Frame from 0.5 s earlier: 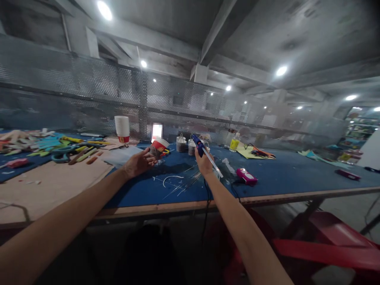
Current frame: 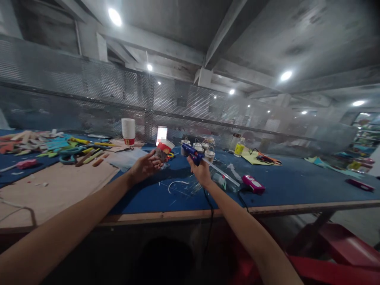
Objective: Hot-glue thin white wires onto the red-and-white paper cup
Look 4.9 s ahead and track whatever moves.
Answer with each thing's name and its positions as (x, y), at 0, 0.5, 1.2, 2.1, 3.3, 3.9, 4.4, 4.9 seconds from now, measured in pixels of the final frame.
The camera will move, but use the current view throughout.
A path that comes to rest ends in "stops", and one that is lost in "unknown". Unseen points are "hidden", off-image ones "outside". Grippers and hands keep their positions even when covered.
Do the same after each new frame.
blue hot glue gun: (197, 154) (186, 155) (183, 161) stops

